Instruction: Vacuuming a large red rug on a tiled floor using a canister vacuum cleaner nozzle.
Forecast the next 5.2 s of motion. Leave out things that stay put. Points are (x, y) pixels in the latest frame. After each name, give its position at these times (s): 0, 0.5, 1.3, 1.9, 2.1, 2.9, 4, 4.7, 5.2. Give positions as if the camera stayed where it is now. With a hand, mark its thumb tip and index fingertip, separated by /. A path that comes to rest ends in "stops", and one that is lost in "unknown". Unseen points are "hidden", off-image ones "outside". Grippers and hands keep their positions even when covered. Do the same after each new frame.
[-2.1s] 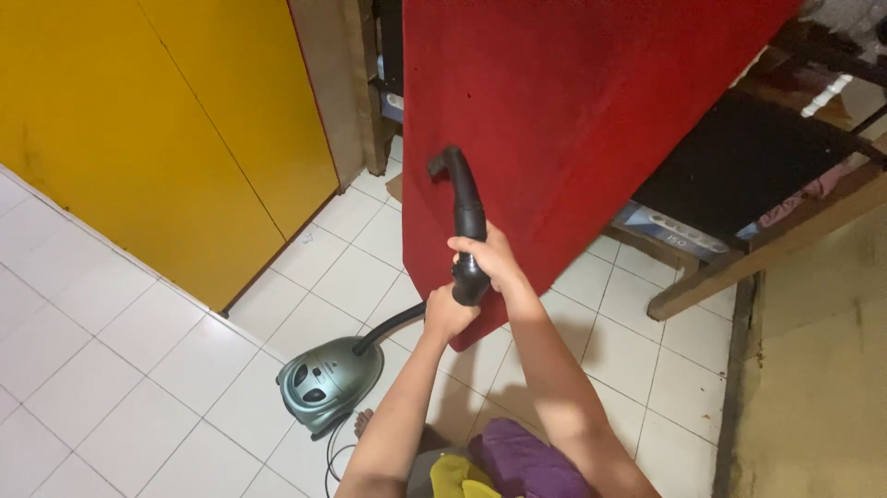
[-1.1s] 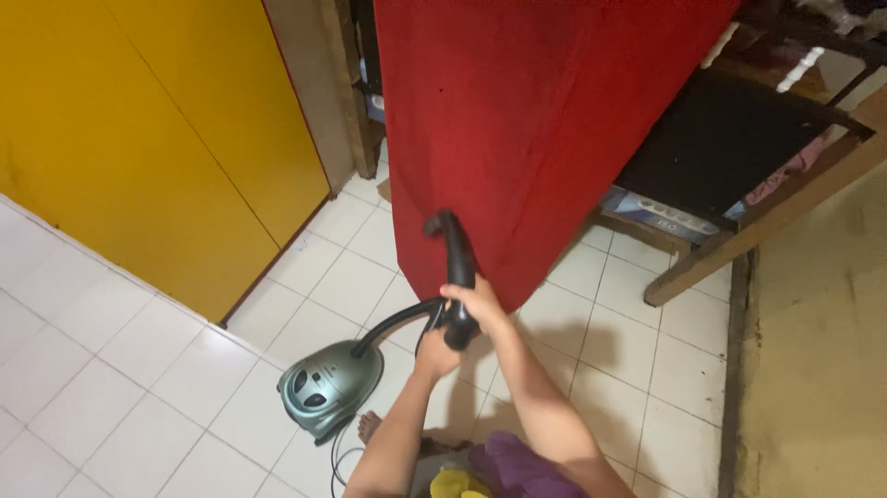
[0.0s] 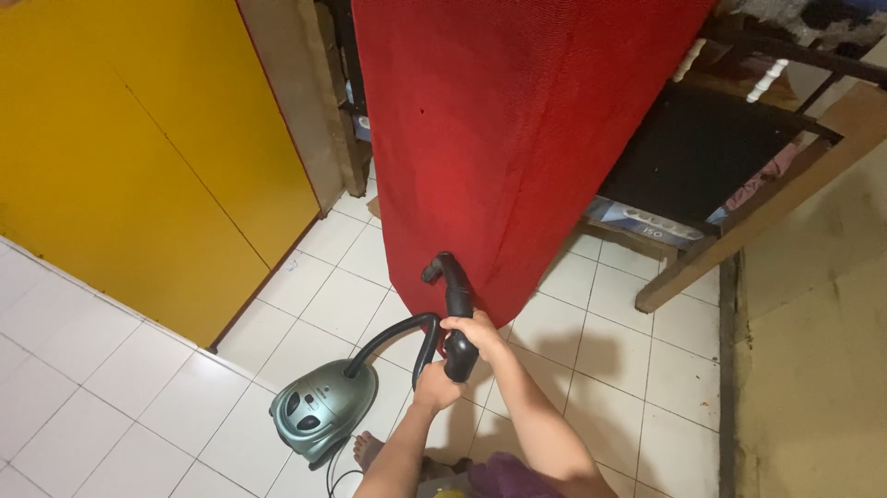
black vacuum nozzle wand with hose: (459, 302) (455, 295) (448, 290) (431, 266) (420, 248) (376, 211) (352, 150) (363, 183) (357, 178)
left hand: (460, 387)/(455, 384) (454, 381)/(457, 378) (455, 373)/(452, 371) (441, 346)/(434, 345) (428, 328)/(419, 327) (378, 289)/(371, 287) (371, 228)/(363, 229) (363, 243)/(360, 244) (366, 248)/(366, 247)
right hand: (441, 323)/(451, 321) (438, 326)/(449, 319) (430, 325)/(443, 315) (412, 296)/(424, 288) (396, 274)/(409, 266) (340, 232)/(359, 228) (323, 168)/(345, 162) (345, 191)/(358, 197) (337, 189)/(352, 188)

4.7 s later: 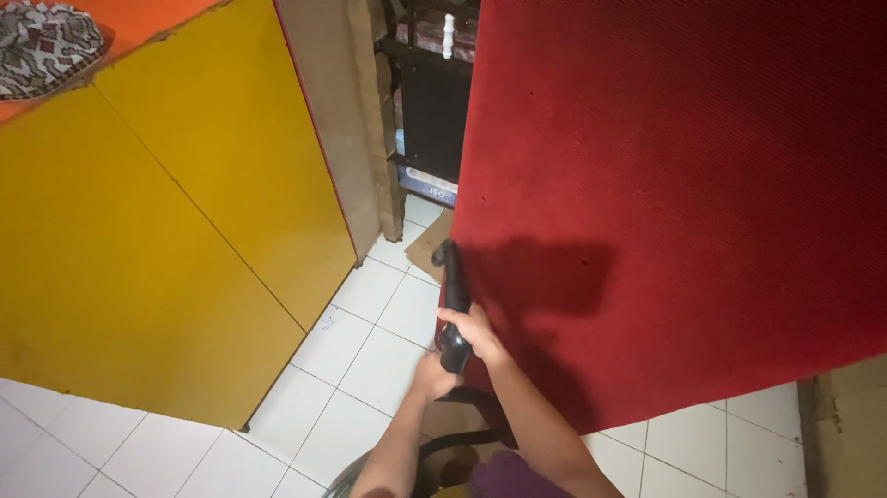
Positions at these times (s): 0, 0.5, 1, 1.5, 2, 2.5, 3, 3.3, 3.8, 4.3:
black vacuum nozzle wand with hose: (456, 296) (451, 292) (463, 327) (479, 349) (535, 389) (599, 472) outside outside outside (659, 447)
left hand: (459, 375)/(454, 375) (459, 377)/(458, 373) (461, 420)/(456, 415) (471, 442)/(467, 438) (546, 493)/(530, 481) outside outside outside outside outside
right hand: (437, 309)/(449, 313) (434, 316)/(449, 310) (444, 350)/(459, 352) (454, 381)/(469, 381) (520, 436)/(532, 425) outside outside outside outside outside

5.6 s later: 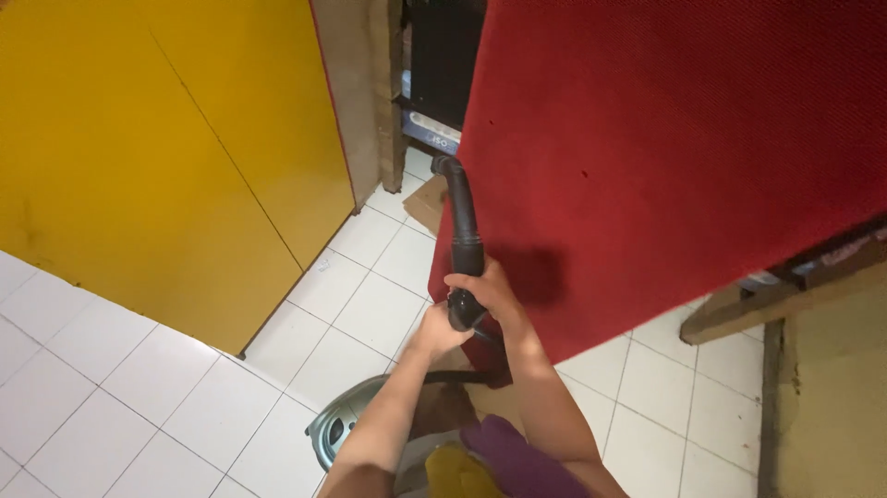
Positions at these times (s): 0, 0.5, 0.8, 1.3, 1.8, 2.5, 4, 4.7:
black vacuum nozzle wand with hose: (466, 242) (457, 191) (462, 188) (456, 212) (460, 256) (503, 307) (612, 411) (578, 332)
left hand: (478, 332)/(463, 324) (464, 277)/(457, 275) (465, 268)/(460, 263) (460, 291)/(455, 284) (461, 331)/(456, 332) (509, 397)/(496, 390) outside (579, 428)/(561, 413)
right hand: (442, 284)/(458, 271) (435, 224)/(450, 210) (441, 211)/(454, 205) (437, 231)/(448, 225) (439, 280)/(449, 275) (484, 347)/(493, 333) (611, 487)/(611, 469) (569, 397)/(574, 383)

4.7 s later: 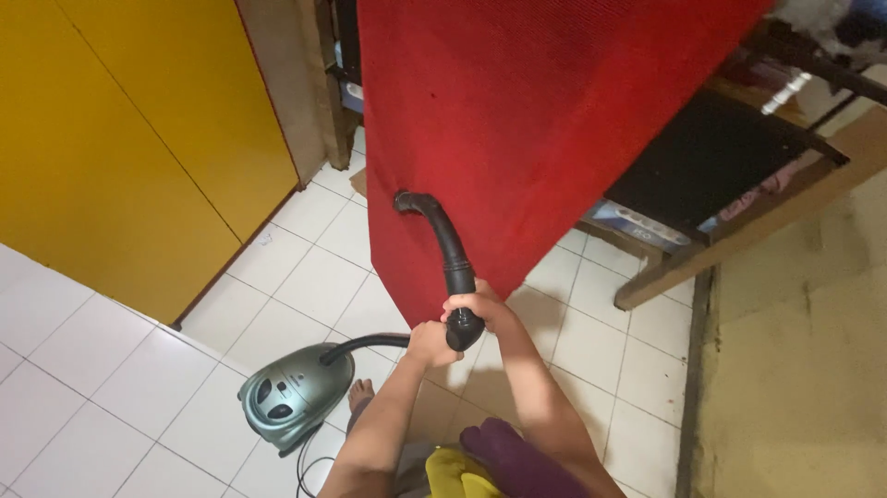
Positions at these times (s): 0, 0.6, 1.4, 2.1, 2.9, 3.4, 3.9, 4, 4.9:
black vacuum nozzle wand with hose: (456, 263) (396, 174) (392, 174) (442, 246) (516, 357) (602, 360) (618, 253) (615, 253) (555, 285)
left hand: (461, 354)/(450, 345) (396, 263)/(392, 258) (390, 256)/(387, 251) (459, 323)/(454, 318) (525, 464)/(519, 444) (532, 418)/(535, 407) (563, 315)/(557, 307) (560, 312)/(555, 305) (528, 348)/(521, 342)
right hand: (433, 313)/(442, 303) (367, 205)/(379, 197) (375, 201)/(380, 204) (434, 278)/(440, 275) (511, 401)/(515, 395) (573, 361)/(579, 369) (582, 261)/(587, 260) (577, 259)/(582, 261) (529, 291)/(536, 295)

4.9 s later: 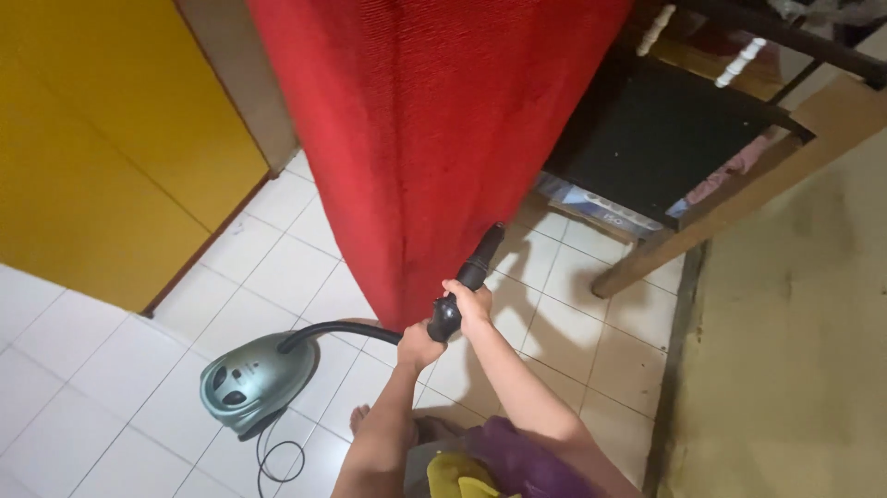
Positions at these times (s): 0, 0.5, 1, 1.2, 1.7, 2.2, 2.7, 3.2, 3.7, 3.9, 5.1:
black vacuum nozzle wand with hose: (471, 274) (416, 284) (363, 333) (348, 342) (296, 348) (282, 272) (278, 171) (282, 155) (281, 186) (290, 224) (305, 215)
left hand: (440, 339)/(438, 333) (385, 359)/(377, 348) (310, 401)/(313, 387) (297, 413)/(300, 401) (261, 431)/(263, 414) (297, 361)/(291, 353) (310, 259)/(305, 244) (274, 188)/(297, 152) (177, 259)/(134, 159) (169, 241)/(186, 215) (327, 299)/(307, 253)
right hand: (439, 280)/(450, 285) (384, 290)/(396, 296) (327, 338)/(341, 342) (310, 349)/(325, 351) (254, 372)/(272, 368) (238, 332)/(253, 316) (246, 211)/(255, 201) (270, 185)/(278, 181) (258, 225)/(270, 216) (262, 260)/(278, 251) (283, 254)/(292, 252)

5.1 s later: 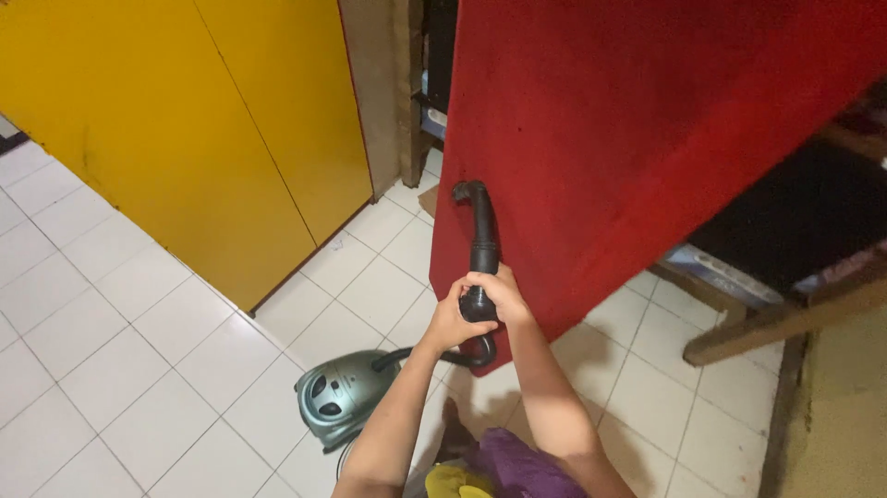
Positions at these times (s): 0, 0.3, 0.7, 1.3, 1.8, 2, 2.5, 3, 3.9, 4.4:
black vacuum nozzle wand with hose: (484, 246) (468, 197) (459, 181) (468, 211) (472, 286) (469, 297) (446, 250) (458, 206) (472, 289) (498, 325)
left hand: (496, 329)/(474, 281) (490, 279)/(472, 241) (468, 260)/(460, 247) (470, 288)/(464, 277) (463, 367)/(464, 361) (454, 376)/(458, 370) (448, 328)/(446, 325) (464, 283)/(459, 277) (461, 367)/(461, 362) (481, 407)/(479, 406)
right hand: (461, 279)/(467, 278) (451, 228)/(458, 223) (438, 203)/(445, 198) (447, 233)/(453, 229) (447, 315)/(454, 310) (443, 322)/(449, 319) (425, 282)/(431, 274) (439, 238)/(447, 230) (445, 326)/(454, 319) (473, 361)/(479, 356)

